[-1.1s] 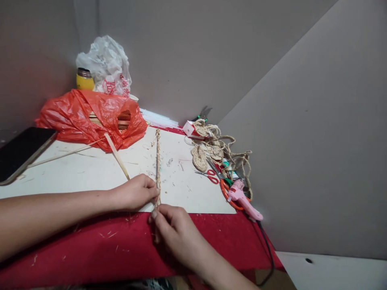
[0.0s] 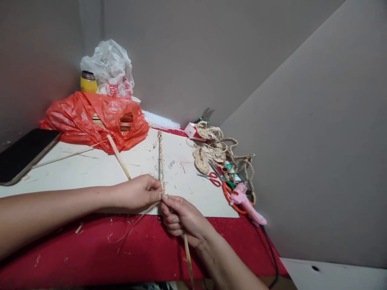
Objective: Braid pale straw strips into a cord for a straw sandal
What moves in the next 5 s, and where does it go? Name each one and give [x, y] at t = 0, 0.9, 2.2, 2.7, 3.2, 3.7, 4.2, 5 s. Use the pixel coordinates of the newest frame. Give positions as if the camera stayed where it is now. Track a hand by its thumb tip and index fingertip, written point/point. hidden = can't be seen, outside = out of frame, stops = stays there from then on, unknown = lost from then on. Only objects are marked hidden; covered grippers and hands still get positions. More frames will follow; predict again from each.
braided pale straw cord: [162, 179] [164, 183] [162, 182] [162, 183] [156, 160] [161, 145] [170, 139] [174, 135]
left hand: [165, 197]/[156, 203] [166, 230]/[163, 249] [165, 202]/[160, 218] [163, 205]/[156, 210] [158, 193]/[150, 195] [159, 158]/[154, 167] [168, 146]/[167, 151] [160, 139]/[159, 140]
right hand: [162, 195]/[168, 212] [163, 202]/[160, 209] [161, 207]/[157, 223] [173, 219]/[182, 240] [153, 159]/[158, 167] [173, 127]/[172, 128] [182, 127]/[179, 123] [197, 123]/[194, 125]

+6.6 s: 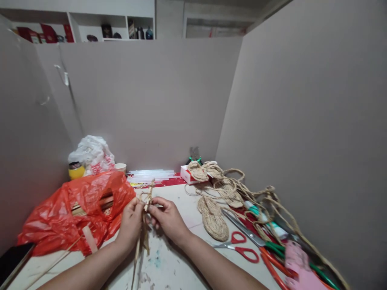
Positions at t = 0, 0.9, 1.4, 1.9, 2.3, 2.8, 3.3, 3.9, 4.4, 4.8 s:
braided pale straw cord: [146, 205] [146, 210] [151, 211] [148, 207] [146, 210] [143, 207] [150, 202] [150, 219] [144, 218] [141, 215]
right hand: [146, 205]/[146, 209] [155, 209]/[150, 206] [158, 204]/[155, 202] [163, 215]/[160, 209] [158, 212]/[154, 210] [161, 207]/[156, 206] [174, 181]/[173, 182] [161, 200]/[157, 200] [143, 211]/[142, 212] [143, 214]/[139, 213]

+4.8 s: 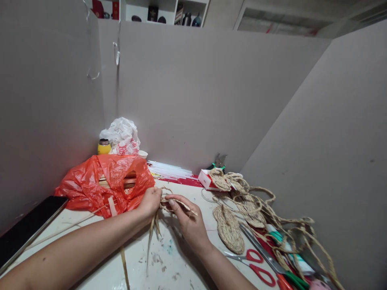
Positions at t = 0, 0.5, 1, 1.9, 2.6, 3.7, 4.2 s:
braided pale straw cord: [165, 201] [175, 191] [192, 182] [183, 196] [181, 191] [179, 194] [179, 199]
left hand: [164, 191]/[163, 196] [161, 186]/[157, 192] [161, 187]/[155, 191] [181, 198]/[176, 208] [175, 200]/[177, 208] [174, 205]/[175, 209] [172, 209]/[174, 214]
right hand: [171, 201]/[165, 199] [206, 184]/[202, 179] [262, 174]/[266, 167] [188, 194]/[189, 195] [190, 194]/[190, 195] [182, 195]/[181, 196] [185, 199]/[186, 201]

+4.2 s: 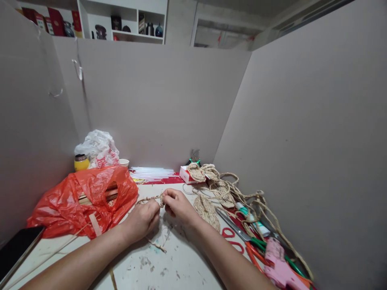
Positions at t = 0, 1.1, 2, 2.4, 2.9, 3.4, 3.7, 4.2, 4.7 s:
braided pale straw cord: [160, 201] [166, 202] [149, 204] [151, 205] [149, 204] [150, 203] [150, 200] [162, 192] [164, 193]
left hand: [155, 213]/[156, 217] [163, 209]/[160, 217] [149, 195]/[148, 197] [152, 195]/[150, 195] [152, 197]/[154, 199] [153, 197]/[153, 199] [153, 197]/[153, 198] [152, 196]/[154, 199] [154, 197]/[157, 202]
right hand: [164, 200]/[165, 202] [170, 190]/[173, 195] unknown

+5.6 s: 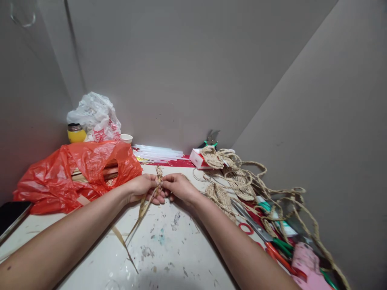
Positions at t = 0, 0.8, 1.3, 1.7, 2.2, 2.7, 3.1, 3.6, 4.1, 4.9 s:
left hand: [162, 184]/[163, 186] [166, 183]/[161, 189] [162, 184]/[160, 188] [159, 185]/[157, 191] [161, 192]/[161, 190] [168, 197]/[165, 201] [166, 185]/[165, 187] [164, 182]/[162, 188] [164, 182]/[163, 187] [165, 179]/[153, 184]
right hand: [160, 184]/[160, 189] [162, 181]/[164, 183] [160, 180]/[167, 187] [162, 183]/[164, 187] [161, 182]/[169, 185] [161, 183]/[163, 186] [163, 182]/[170, 183] [164, 185]/[165, 189] [167, 183]/[167, 189] [162, 185]/[160, 190]

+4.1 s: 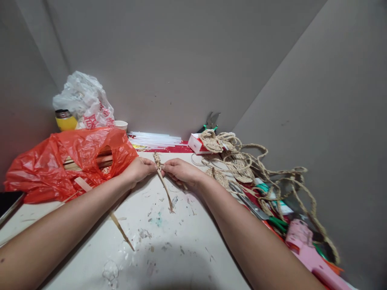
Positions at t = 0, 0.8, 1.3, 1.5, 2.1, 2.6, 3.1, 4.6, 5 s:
left hand: [160, 168]/[159, 173] [161, 164]/[149, 170] [158, 168]/[154, 171] [157, 168]/[155, 170] [157, 169]/[156, 169] [158, 172]/[161, 176] [158, 174]/[156, 179] [159, 171]/[156, 176] [158, 171]/[154, 176]
right hand: [163, 169]/[163, 175] [158, 171]/[156, 176] [147, 185]/[151, 186] [156, 162]/[162, 175] [155, 166]/[156, 173] [155, 170]/[158, 177] [156, 170]/[162, 174] [160, 173]/[162, 178] [164, 172]/[167, 178]

